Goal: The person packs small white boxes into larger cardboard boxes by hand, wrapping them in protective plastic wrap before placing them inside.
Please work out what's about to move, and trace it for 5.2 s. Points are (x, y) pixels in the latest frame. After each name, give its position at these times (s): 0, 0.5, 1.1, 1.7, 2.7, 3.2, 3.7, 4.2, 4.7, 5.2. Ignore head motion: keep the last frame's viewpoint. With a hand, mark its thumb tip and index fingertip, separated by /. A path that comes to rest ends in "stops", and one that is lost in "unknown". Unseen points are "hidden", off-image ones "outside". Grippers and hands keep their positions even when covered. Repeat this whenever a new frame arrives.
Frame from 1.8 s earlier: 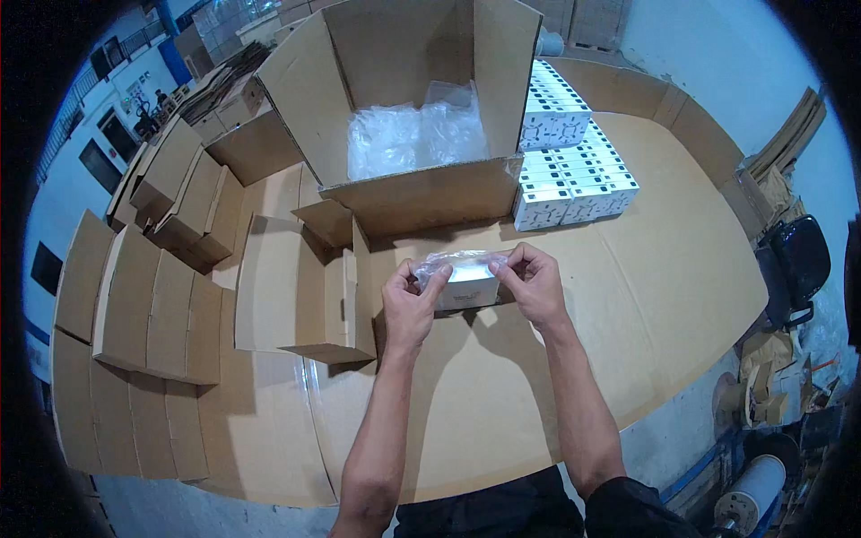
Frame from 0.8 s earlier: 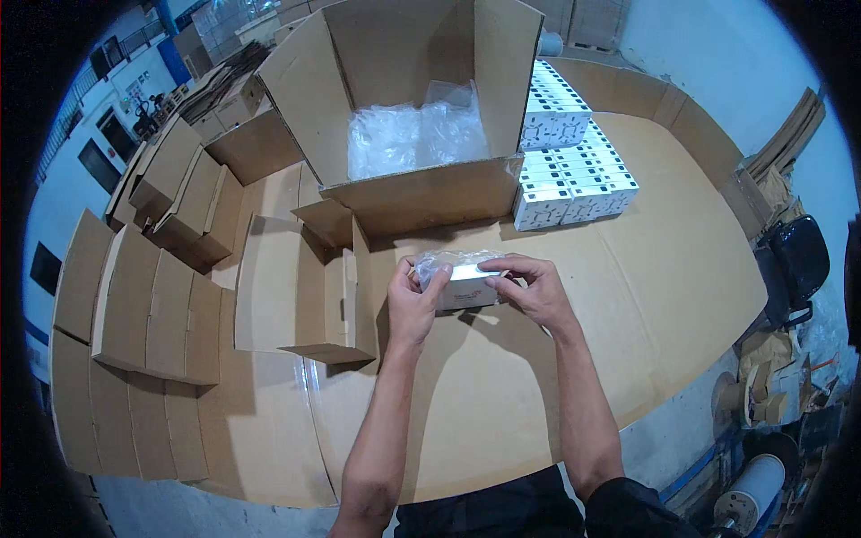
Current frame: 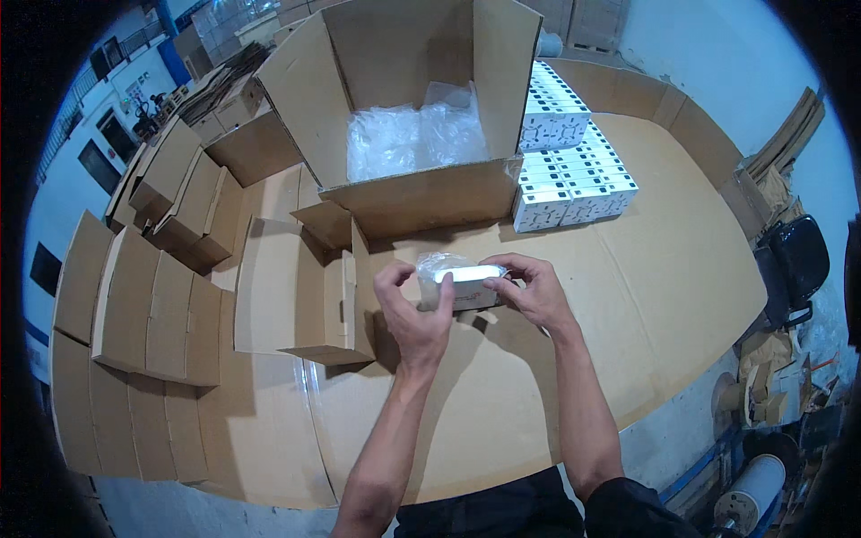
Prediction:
small white box wrapped in clear plastic: (468, 286) (483, 285) (471, 286) (459, 288) (316, 216) (313, 219) (314, 225) (329, 239) (330, 231) (330, 231)
left hand: (451, 278)/(421, 266) (476, 289)/(478, 271) (470, 289)/(463, 267) (462, 299)/(441, 269) (459, 364)/(452, 349) (461, 364)/(454, 349) (461, 363)/(453, 348) (461, 363)/(453, 350) (450, 345)/(443, 322) (436, 284)/(432, 262)
right hand: (490, 283)/(486, 267) (492, 285)/(486, 266) (494, 285)/(488, 261) (493, 289)/(482, 271) (371, 212)/(366, 195) (364, 209)/(353, 196) (362, 214)/(341, 204) (394, 247)/(355, 223) (472, 250)/(439, 208) (614, 223)/(619, 181)

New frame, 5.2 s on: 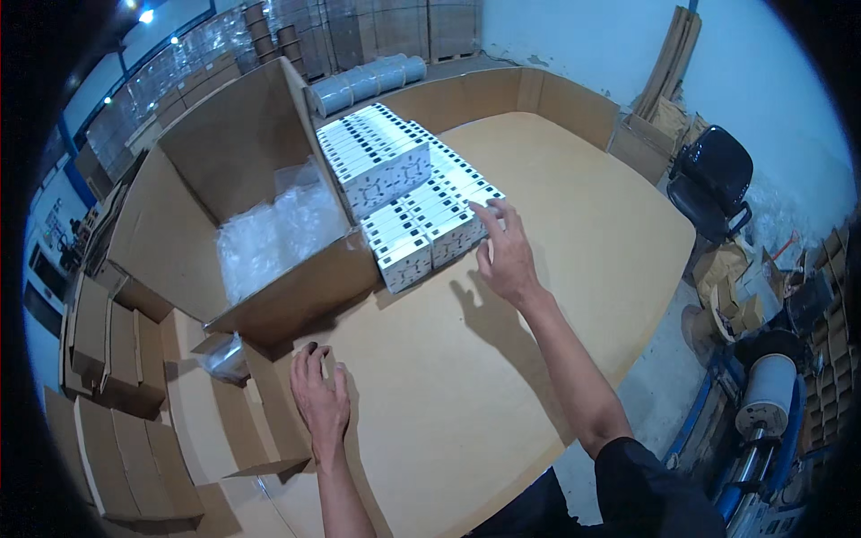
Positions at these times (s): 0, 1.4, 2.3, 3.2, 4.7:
small white box with red logo: hidden (490, 218) (407, 295) (343, 327) (333, 340)
left hand: (341, 369)/(329, 351) (341, 373)/(330, 351) (348, 367)/(337, 350) (343, 352)/(332, 339) (293, 338)/(283, 319)
right hand: (489, 245)/(476, 203) (509, 227)/(496, 201) (442, 293)/(427, 273) (379, 329)/(377, 313) (400, 325)/(392, 295)

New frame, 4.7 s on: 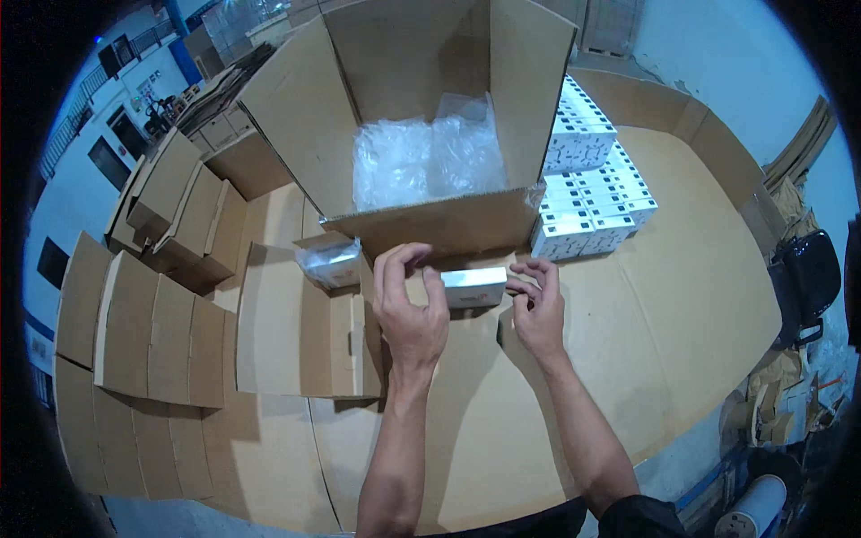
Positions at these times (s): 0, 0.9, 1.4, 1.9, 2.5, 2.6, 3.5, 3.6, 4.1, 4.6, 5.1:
clear plastic bag: hidden hidden hidden hidden (428, 104) (429, 106) (478, 325) (476, 320) (499, 333) (510, 323) (480, 338)
left hand: (428, 267)/(426, 244) (448, 221)/(459, 216) (452, 218)/(455, 215) (461, 197)/(456, 194) (423, 125)/(430, 106) (424, 142)/(435, 125) (484, 340)/(453, 307) (476, 333)/(437, 301) (492, 345)/(484, 332) (492, 342)/(481, 340) (455, 299)/(457, 313)
right hand: (526, 294)/(532, 262) (523, 291)/(522, 271) (527, 290)/(527, 274) (523, 291)/(522, 274) (521, 289)/(522, 272) (525, 288)/(526, 269) (515, 335)/(523, 329) (519, 331)/(520, 331) (521, 310)/(519, 316) (557, 290)/(547, 299) (509, 307)/(514, 324)

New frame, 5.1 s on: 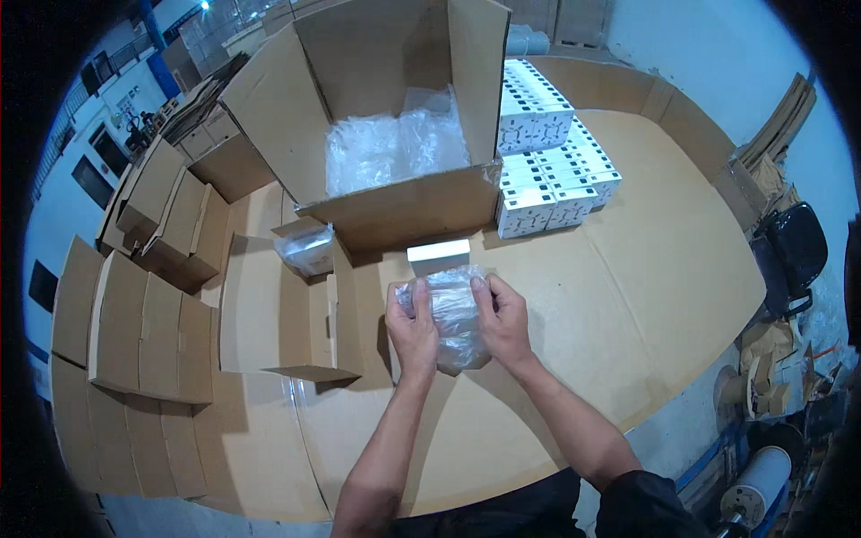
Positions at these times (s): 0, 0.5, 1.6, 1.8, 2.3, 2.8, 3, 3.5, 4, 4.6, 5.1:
left hand: (423, 276)/(426, 290) (432, 282)/(434, 299) (430, 287)/(438, 301) (430, 288)/(438, 302) (427, 286)/(434, 303) (425, 288)/(434, 303) (433, 288)/(434, 299) (463, 309)/(434, 288) (462, 315)/(435, 295) (465, 325)/(445, 298) (462, 323)/(441, 295)
right hand: (476, 281)/(484, 298) (495, 270)/(492, 286) (495, 275)/(498, 258) (485, 287)/(490, 262) (488, 290)/(493, 267) (486, 291)/(494, 275) (484, 290)/(493, 278) (476, 301)/(482, 286) (466, 290)/(464, 281) (457, 298)/(450, 291) (498, 243)/(486, 231)

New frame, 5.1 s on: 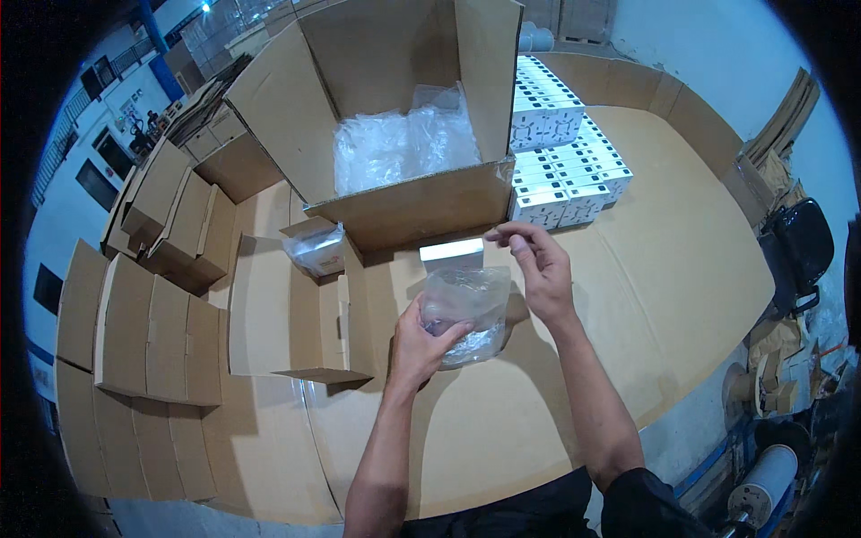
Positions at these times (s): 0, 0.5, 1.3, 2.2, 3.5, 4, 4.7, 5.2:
small white box with red logo: (452, 257) (453, 258) (492, 216) (479, 249) (474, 262) (460, 271) (456, 271) (457, 280)
left hand: (474, 324)/(453, 296) (468, 321)/(451, 298) (470, 321)/(452, 295) (468, 318)/(449, 297) (469, 316)/(451, 294) (449, 293)/(446, 287) (417, 279)/(436, 277) (422, 282)/(425, 279)
right hand: (511, 243)/(500, 231) (481, 265)/(475, 239) (526, 237)/(535, 228) (521, 247)/(529, 238) (509, 249)/(515, 239) (493, 256)/(500, 248) (481, 283)/(487, 240) (483, 277)/(487, 248)

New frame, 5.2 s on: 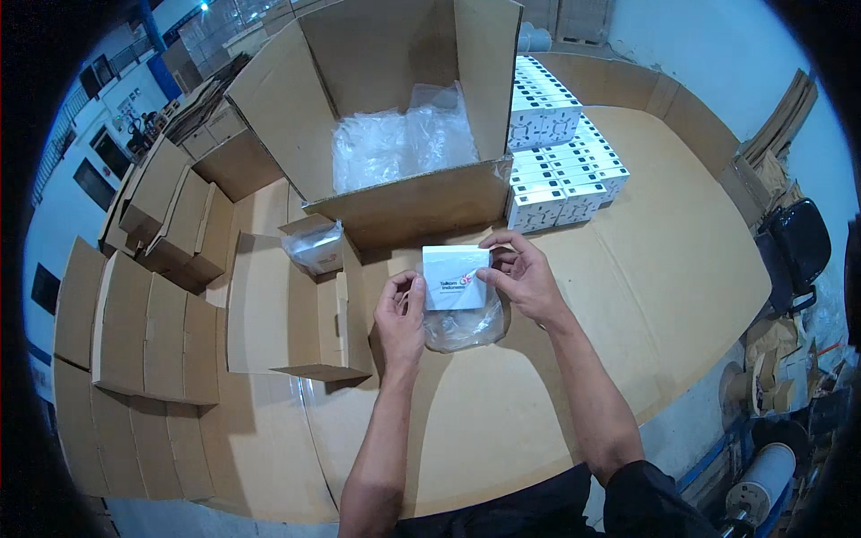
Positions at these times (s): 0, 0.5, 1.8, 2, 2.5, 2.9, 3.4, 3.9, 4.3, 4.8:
small white box with red logo: (455, 277) (461, 300) (469, 286) (468, 289) (466, 290) (465, 290) (470, 289) (470, 289) (470, 290) (483, 288)
clear plastic bag: (461, 305) (459, 302) (465, 276) (465, 282) (464, 284) (462, 280) (466, 280) (464, 281) (462, 284) (479, 288)
left hand: (420, 279)/(423, 276) (413, 278)/(416, 274) (456, 280)/(444, 260) (457, 282)/(452, 268) (451, 277)/(451, 266) (448, 272)/(437, 273) (446, 268)/(439, 265) (447, 269)/(440, 266) (448, 272)/(432, 264) (475, 290)/(479, 272)
right hand: (481, 274)/(485, 245) (485, 274)/(486, 270) (486, 280)/(482, 256) (488, 275)/(480, 262) (491, 278)/(488, 274) (492, 266)/(502, 269) (501, 282)/(492, 262) (492, 287)/(481, 265) stops

